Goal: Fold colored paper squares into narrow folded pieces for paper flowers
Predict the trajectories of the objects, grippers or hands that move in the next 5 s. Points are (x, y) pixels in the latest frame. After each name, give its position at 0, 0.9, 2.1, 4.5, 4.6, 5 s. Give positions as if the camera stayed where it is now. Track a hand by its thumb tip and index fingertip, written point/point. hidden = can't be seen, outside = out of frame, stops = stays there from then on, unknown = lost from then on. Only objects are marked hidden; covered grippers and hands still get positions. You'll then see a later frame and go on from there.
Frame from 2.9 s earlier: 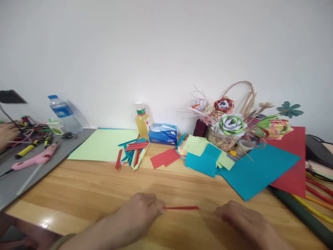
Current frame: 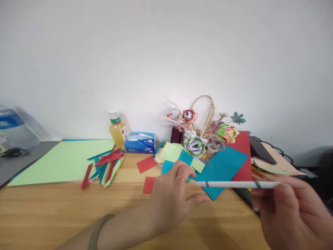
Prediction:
white marker pen: (239, 185) (203, 220) (180, 175) hidden (189, 230) (179, 183)
white pen cap: (197, 183) (173, 209) (159, 209) outside (167, 232) (155, 206)
left hand: (211, 195)/(197, 181) (167, 203)/(154, 204) (161, 210)/(161, 198) outside/(163, 247) (163, 234)/(152, 239) (158, 207)/(158, 199)
right hand: (272, 178)/(266, 182) (209, 223)/(204, 230) (170, 175)/(171, 184) unknown

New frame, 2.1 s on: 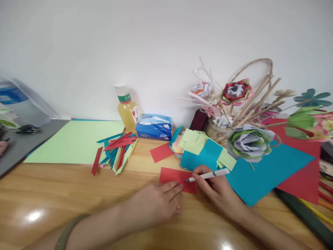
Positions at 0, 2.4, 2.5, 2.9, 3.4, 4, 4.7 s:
white marker pen: (208, 175) hidden (223, 248) (205, 182) (199, 177) (217, 229) outside
white pen cap: (178, 208) outside (193, 247) (174, 205) (175, 204) (188, 223) outside
left hand: (181, 210)/(180, 195) outside (188, 248)/outside (178, 208)/(177, 196) (177, 207)/(175, 194) (199, 236)/(181, 220) outside

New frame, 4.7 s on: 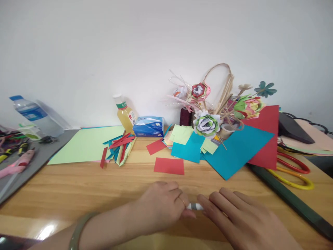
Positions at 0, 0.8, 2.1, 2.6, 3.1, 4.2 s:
white marker pen: (199, 207) hidden hidden hidden (227, 96) hidden
white pen cap: (188, 206) hidden hidden hidden (213, 99) hidden
green and white paper flower: (207, 124) (207, 124) (207, 124) (212, 127) (229, 74) (234, 116)
left hand: (198, 215)/(182, 206) (213, 187)/(214, 174) (203, 164)/(203, 172) (186, 123)/(193, 126) (196, 112)/(208, 104) (187, 120)/(191, 124)

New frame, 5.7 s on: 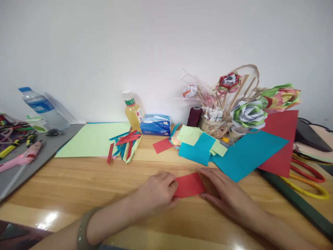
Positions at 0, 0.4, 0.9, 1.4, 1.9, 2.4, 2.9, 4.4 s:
left hand: (177, 197)/(175, 187) (184, 203)/(175, 193) (175, 181)/(175, 185) (172, 185)/(171, 185) (168, 184)/(170, 183) (165, 180)/(169, 184) (169, 179)/(172, 184) (169, 188)/(181, 176)
right hand: (203, 191)/(197, 172) (201, 185)/(198, 186) (198, 176)/(203, 183) (198, 176)/(201, 183) (196, 172)/(202, 181) (196, 169)/(201, 180) stops

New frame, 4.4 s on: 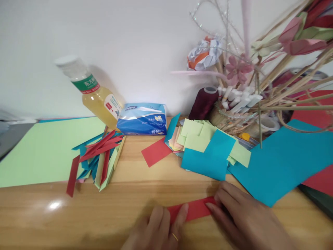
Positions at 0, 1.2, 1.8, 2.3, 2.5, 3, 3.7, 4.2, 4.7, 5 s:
red paper rectangle: (191, 210) (190, 209) (189, 209) (190, 208) (191, 207) (189, 210) (199, 213) (202, 234) (197, 207) (194, 205)
left hand: (170, 220)/(185, 202) (163, 230)/(170, 207) (191, 237)/(191, 221) (162, 233)/(164, 226) (166, 236)/(167, 224) (156, 230)/(169, 220) (183, 217)/(188, 205) (200, 215)/(192, 208) (190, 227)/(187, 223) (182, 246)/(178, 237)
right hand: (211, 198)/(219, 209) outside/(207, 216) outside/(208, 219) outside/(213, 211) outside/(178, 230) outside/(207, 221) (218, 218)/(207, 208) outside (208, 236)/(198, 229) (206, 231)/(197, 227)

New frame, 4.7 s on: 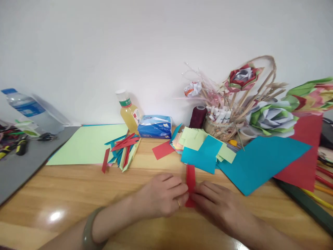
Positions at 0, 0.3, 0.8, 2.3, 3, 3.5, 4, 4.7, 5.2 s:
red paper rectangle: (190, 185) (189, 184) (188, 186) (187, 179) (186, 178) (187, 180) (185, 191) (194, 207) (193, 208)
left hand: (185, 197)/(183, 197) (179, 207)/(176, 207) (175, 213)/(176, 207) (180, 210)/(183, 195) (177, 198)/(183, 194) (176, 199)/(178, 199) (176, 192)/(178, 191) (178, 195)/(184, 190) (178, 197)/(184, 188)
right hand: (196, 199)/(191, 200) (195, 197)/(190, 200) (187, 199)/(188, 203) (188, 188)/(190, 195) (189, 188)/(191, 196) (195, 193)/(189, 193) (187, 222)/(176, 209) (195, 184)/(186, 182) (194, 189)/(187, 187)

